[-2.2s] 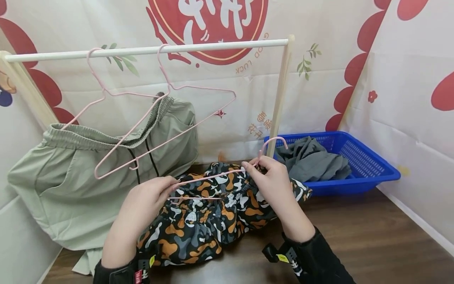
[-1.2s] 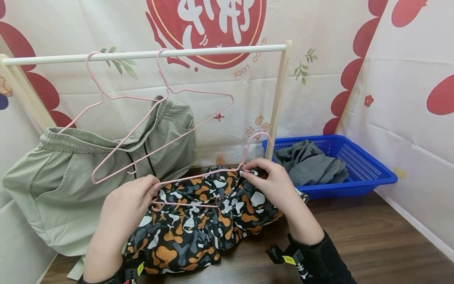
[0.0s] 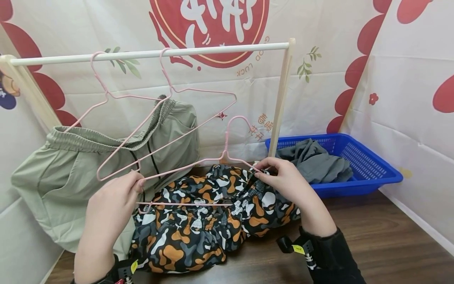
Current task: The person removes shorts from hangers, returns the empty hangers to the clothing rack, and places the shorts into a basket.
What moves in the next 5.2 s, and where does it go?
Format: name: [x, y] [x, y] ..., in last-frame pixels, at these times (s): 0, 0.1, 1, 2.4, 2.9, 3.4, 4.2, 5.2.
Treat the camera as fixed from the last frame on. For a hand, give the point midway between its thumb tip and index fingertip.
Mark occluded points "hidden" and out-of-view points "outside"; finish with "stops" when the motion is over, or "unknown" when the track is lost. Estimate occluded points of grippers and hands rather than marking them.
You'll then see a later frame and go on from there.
pink wire hanger: [219, 178] [217, 178] [211, 175] [203, 172] [197, 168] [191, 167] [189, 130] [189, 111]
orange and black camouflage shorts: [211, 218] [211, 218] [212, 216] [213, 215] [217, 215] [217, 215] [221, 216] [221, 216]
left hand: [151, 182] [150, 182] [141, 182] [125, 182] [116, 182] [109, 183] [123, 167] [135, 147]
right hand: [262, 172] [263, 172] [268, 171] [275, 172] [277, 173] [279, 171] [268, 174] [267, 185]

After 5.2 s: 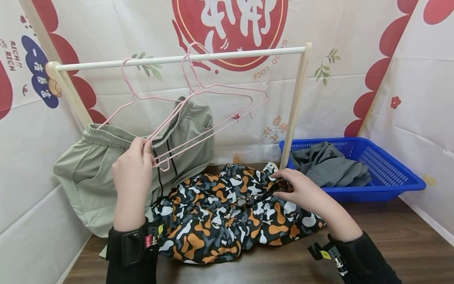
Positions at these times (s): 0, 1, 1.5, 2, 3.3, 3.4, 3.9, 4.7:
left hand: [157, 144] [165, 144] [164, 142] [154, 143] [205, 190] [206, 192] [211, 208] [207, 199]

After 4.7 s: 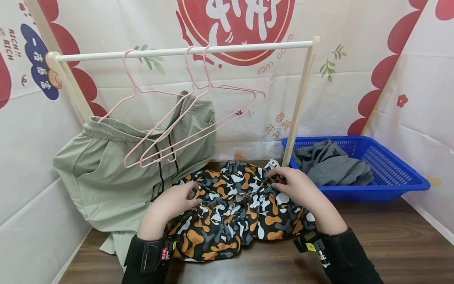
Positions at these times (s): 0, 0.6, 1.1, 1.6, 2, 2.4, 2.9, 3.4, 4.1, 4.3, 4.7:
orange and black camouflage shorts: [238, 209] [229, 207] [224, 195] [229, 184] [231, 184] [220, 196] [223, 201] [222, 200] [225, 199] [226, 199] [229, 200]
left hand: [208, 195] [204, 189] [200, 187] [200, 185] [200, 184] [199, 184] [199, 184] [198, 183] [205, 183] stops
right hand: [277, 182] [272, 167] [280, 149] [308, 132] [307, 129] [262, 145] [234, 167] [235, 172] [238, 189] [235, 193] [232, 198]

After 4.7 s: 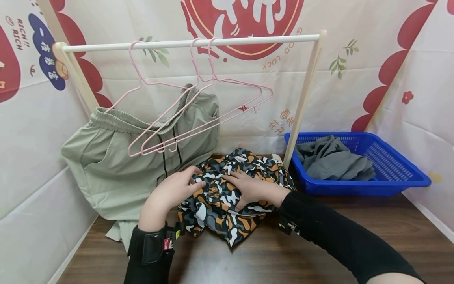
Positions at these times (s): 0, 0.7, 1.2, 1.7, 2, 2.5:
right hand: [235, 192] [235, 199] [237, 200] [245, 198] [249, 190] [265, 171]

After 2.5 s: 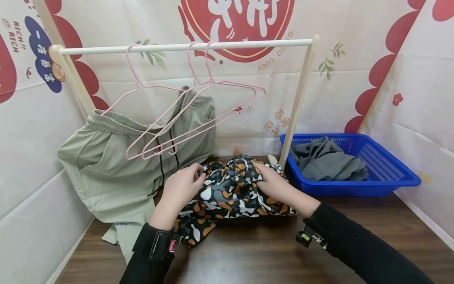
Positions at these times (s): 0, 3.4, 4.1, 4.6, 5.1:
orange and black camouflage shorts: [231, 192] hidden hidden hidden [349, 117]
left hand: [212, 172] [250, 159] stops

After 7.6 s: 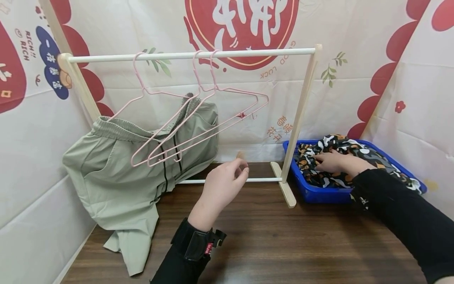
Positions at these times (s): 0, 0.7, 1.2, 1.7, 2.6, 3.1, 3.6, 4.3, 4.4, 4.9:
orange and black camouflage shorts: [352, 162] [359, 168] stops
left hand: [255, 169] [243, 166] [228, 163] [218, 161] [202, 158] [186, 153] [171, 147] [144, 137] [140, 135] [127, 128]

